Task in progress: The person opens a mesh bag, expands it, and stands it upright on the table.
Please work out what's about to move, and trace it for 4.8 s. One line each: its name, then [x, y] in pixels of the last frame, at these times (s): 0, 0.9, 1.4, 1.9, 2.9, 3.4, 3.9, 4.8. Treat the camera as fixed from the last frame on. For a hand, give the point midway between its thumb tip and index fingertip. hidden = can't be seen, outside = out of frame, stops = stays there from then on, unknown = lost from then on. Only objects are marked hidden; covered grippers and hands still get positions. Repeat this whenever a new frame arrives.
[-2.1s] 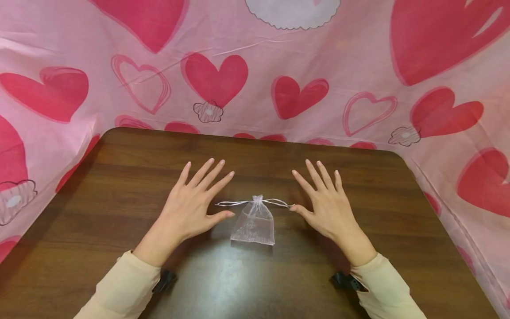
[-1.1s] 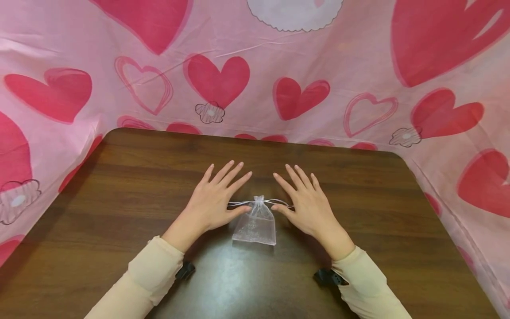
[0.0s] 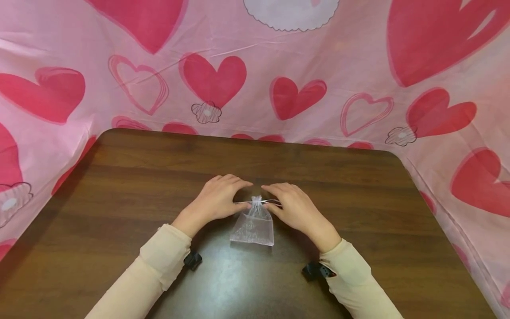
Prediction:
sheer white mesh drawstring bag: [253, 225] [257, 230] [261, 233] [271, 233] [265, 233] [267, 231] [266, 229] [265, 227]
left hand: [251, 197] [253, 212] [255, 207] [258, 206] [254, 204] [254, 203] [251, 203] [244, 203]
right hand: [262, 199] [260, 208] [262, 208] [268, 202] [269, 204] [274, 203] [279, 203] [285, 204]

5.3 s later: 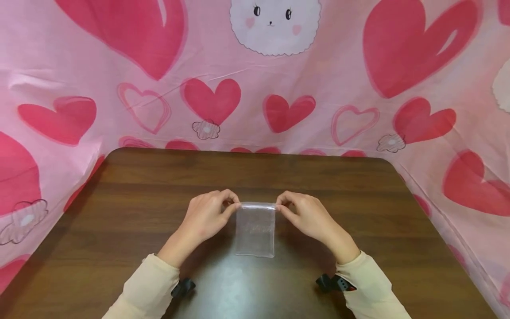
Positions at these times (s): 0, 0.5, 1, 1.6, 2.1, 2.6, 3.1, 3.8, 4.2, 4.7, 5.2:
sheer white mesh drawstring bag: [256, 229] [255, 227] [254, 224] [249, 217] [250, 211] [251, 211] [253, 209] [255, 208] [258, 202] [257, 200] [255, 198]
left hand: [238, 208] [241, 206] [241, 203] [233, 194] [236, 198] [238, 207] [241, 203] stops
right hand: [277, 210] [275, 208] [275, 204] [275, 202] [275, 198] [275, 197] [274, 200] [270, 210] [273, 204] [271, 208] [272, 212]

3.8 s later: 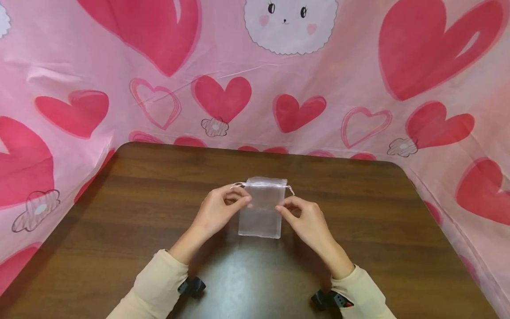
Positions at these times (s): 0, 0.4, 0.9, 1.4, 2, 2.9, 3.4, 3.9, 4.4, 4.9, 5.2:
sheer white mesh drawstring bag: [262, 207] [265, 202] [265, 199] [263, 198] [266, 198] [267, 209] stops
right hand: [277, 210] [281, 205] [279, 208] [279, 213] [283, 208] [286, 203] [292, 203] [293, 197] [283, 200] [280, 202] [278, 202]

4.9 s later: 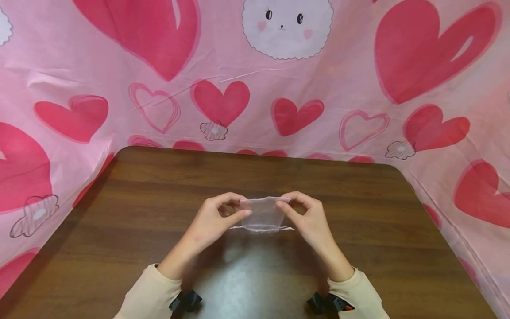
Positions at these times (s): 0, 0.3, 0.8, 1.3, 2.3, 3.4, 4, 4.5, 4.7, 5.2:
left hand: [250, 210] [251, 208] [250, 211] [250, 214] [254, 223] [249, 209] [255, 212] [259, 215] [259, 215] [263, 218]
right hand: [278, 205] [276, 205] [267, 208] [265, 207] [267, 208] [273, 209] [266, 210] [268, 212] stops

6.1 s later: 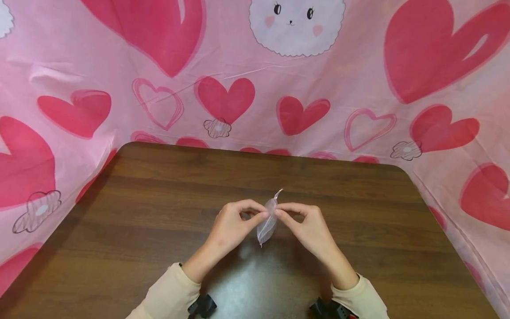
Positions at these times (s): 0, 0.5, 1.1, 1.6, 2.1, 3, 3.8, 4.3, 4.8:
left hand: [268, 216] [269, 215] [265, 215] [265, 214] [267, 213] [260, 210] [264, 211] [257, 205] [268, 211]

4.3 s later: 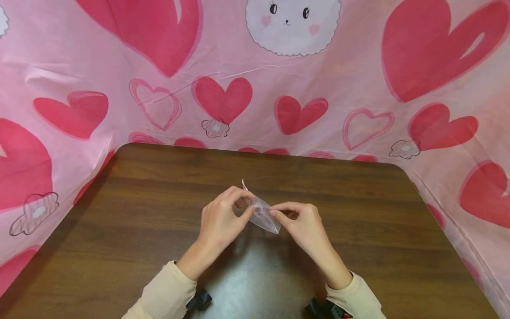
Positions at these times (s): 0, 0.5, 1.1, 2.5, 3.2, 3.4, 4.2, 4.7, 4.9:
sheer white mesh drawstring bag: [262, 214] [266, 216] [266, 218] [261, 225] [263, 215] [260, 220] [265, 224] stops
left hand: [255, 205] [265, 211] [262, 212] [258, 215] [254, 205] [253, 206] [263, 213] stops

